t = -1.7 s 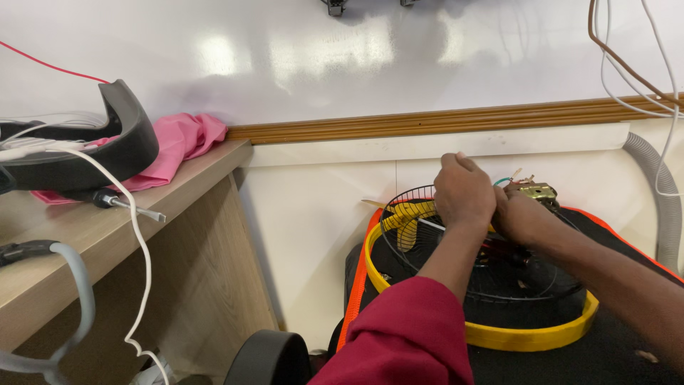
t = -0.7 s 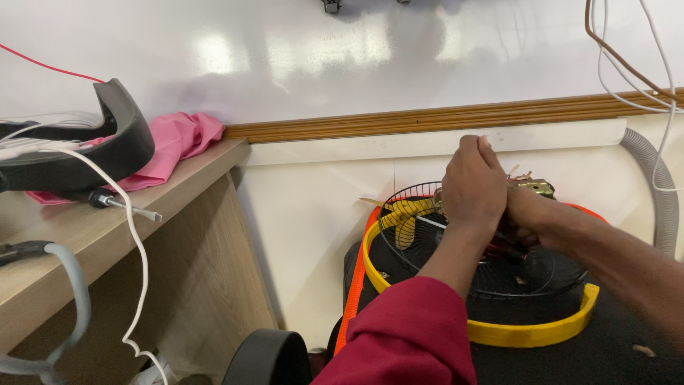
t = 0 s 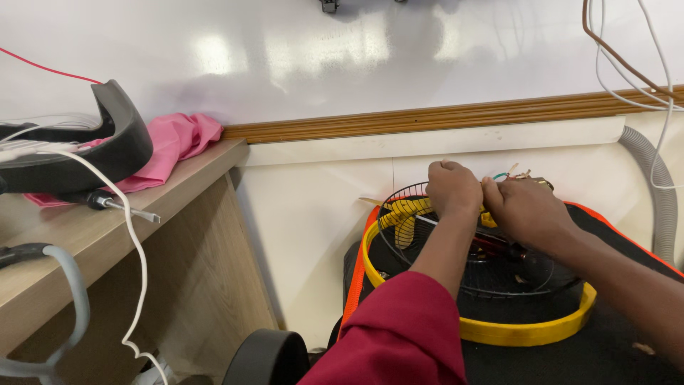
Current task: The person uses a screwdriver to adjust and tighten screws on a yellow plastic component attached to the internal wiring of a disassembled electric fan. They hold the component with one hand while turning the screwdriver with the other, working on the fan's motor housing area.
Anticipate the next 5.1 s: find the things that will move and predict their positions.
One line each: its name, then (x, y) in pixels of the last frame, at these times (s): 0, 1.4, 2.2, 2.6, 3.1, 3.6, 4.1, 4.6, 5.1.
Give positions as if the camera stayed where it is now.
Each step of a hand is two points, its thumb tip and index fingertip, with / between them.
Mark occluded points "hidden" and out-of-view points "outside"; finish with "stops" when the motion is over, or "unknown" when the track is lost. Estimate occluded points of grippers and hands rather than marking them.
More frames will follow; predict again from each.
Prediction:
red and black screwdriver: (483, 241) (483, 241) (483, 241) (483, 241) (483, 241) (483, 241) (462, 234) (480, 201) (510, 193)
yellow plastic component with black knob: hidden hidden (469, 203) (469, 198) (454, 198) (439, 197) (426, 196) stops
left hand: (445, 158)/(451, 168) (450, 148)/(455, 160) (442, 166)/(446, 174) (448, 182)/(451, 187) (444, 153)/(455, 161) (460, 142)/(462, 153) (405, 173)/(412, 180) (408, 170)/(422, 185) (410, 177)/(427, 194)
right hand: (488, 182)/(503, 214) (483, 197)/(486, 185) (474, 184)/(485, 199) (476, 185)/(490, 210) (489, 184)/(496, 204) (489, 174)/(499, 211) (471, 253)/(476, 235) (497, 194)/(497, 191) (562, 160)/(558, 166)

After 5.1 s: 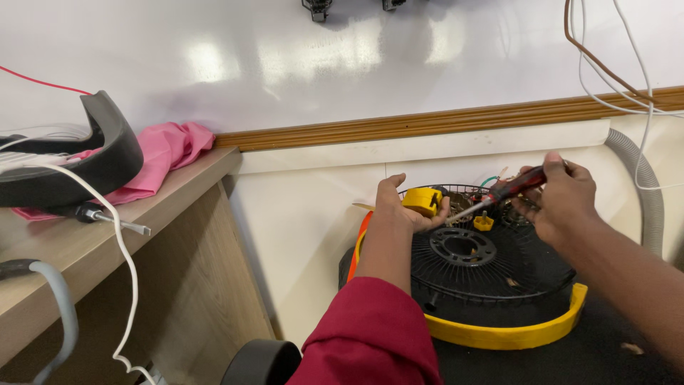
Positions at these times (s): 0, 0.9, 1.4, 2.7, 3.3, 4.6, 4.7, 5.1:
red and black screwdriver: (502, 192) (515, 202) (524, 189) (517, 161) (487, 181) (481, 187) stops
yellow plastic component with black knob: (422, 201) (457, 205) (453, 208) (446, 203) (419, 211) stops
left hand: (404, 179)/(421, 195) (467, 180)/(461, 193) (459, 178)/(451, 194) (434, 172)/(442, 191) (410, 179)/(418, 200) (407, 185)/(407, 203) stops
right hand: (553, 158)/(550, 165) (531, 172)/(541, 174) (551, 130)/(554, 131) (536, 145)/(579, 124) (531, 154)/(521, 167) (521, 172)/(520, 172) (521, 174)/(529, 166) (514, 174)/(523, 172)

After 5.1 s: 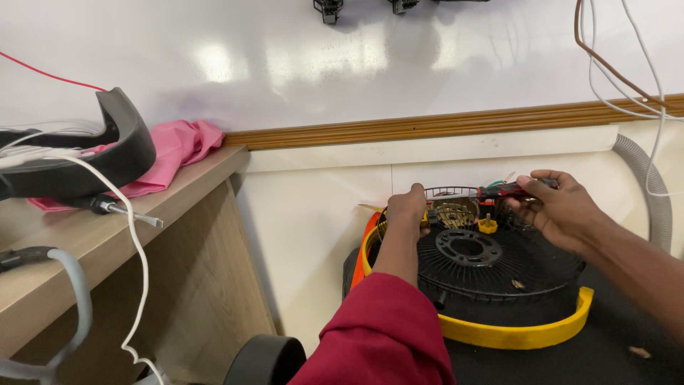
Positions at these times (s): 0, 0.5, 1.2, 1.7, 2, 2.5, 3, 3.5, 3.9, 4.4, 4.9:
right hand: (524, 179)/(533, 177) (526, 179)/(528, 179) (527, 180)/(519, 188) (529, 172)/(527, 174) (523, 166)/(521, 170) (529, 172)/(519, 174) (529, 174)/(527, 183) (528, 169)/(511, 186) (519, 184)/(523, 176) (524, 181)/(525, 171) (531, 176)/(542, 159)

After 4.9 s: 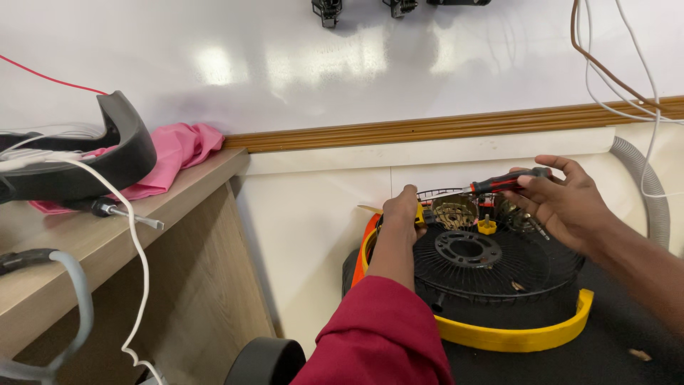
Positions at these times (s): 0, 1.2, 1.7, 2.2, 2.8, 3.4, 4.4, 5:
right hand: (529, 179)/(540, 162) (526, 174)/(531, 170) (522, 175)/(518, 181) (530, 181)/(518, 190) (526, 175)/(512, 190) (515, 183)/(502, 193) (518, 174)/(503, 191) (518, 181)/(507, 190)

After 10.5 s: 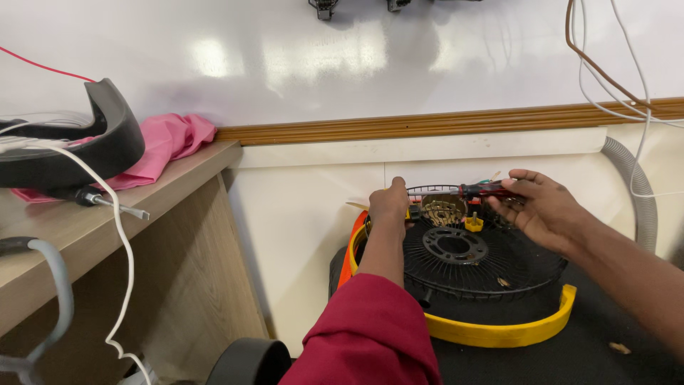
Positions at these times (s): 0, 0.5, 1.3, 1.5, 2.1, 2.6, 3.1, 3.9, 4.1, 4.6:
right hand: (509, 181)/(510, 176) (512, 176)/(503, 184) (514, 174)/(501, 187) (513, 178)/(496, 195) (516, 177)/(499, 193) (513, 174)/(497, 189) (514, 169)/(501, 187) (505, 180)/(500, 185) (511, 173)/(498, 189) (511, 174)/(492, 192)

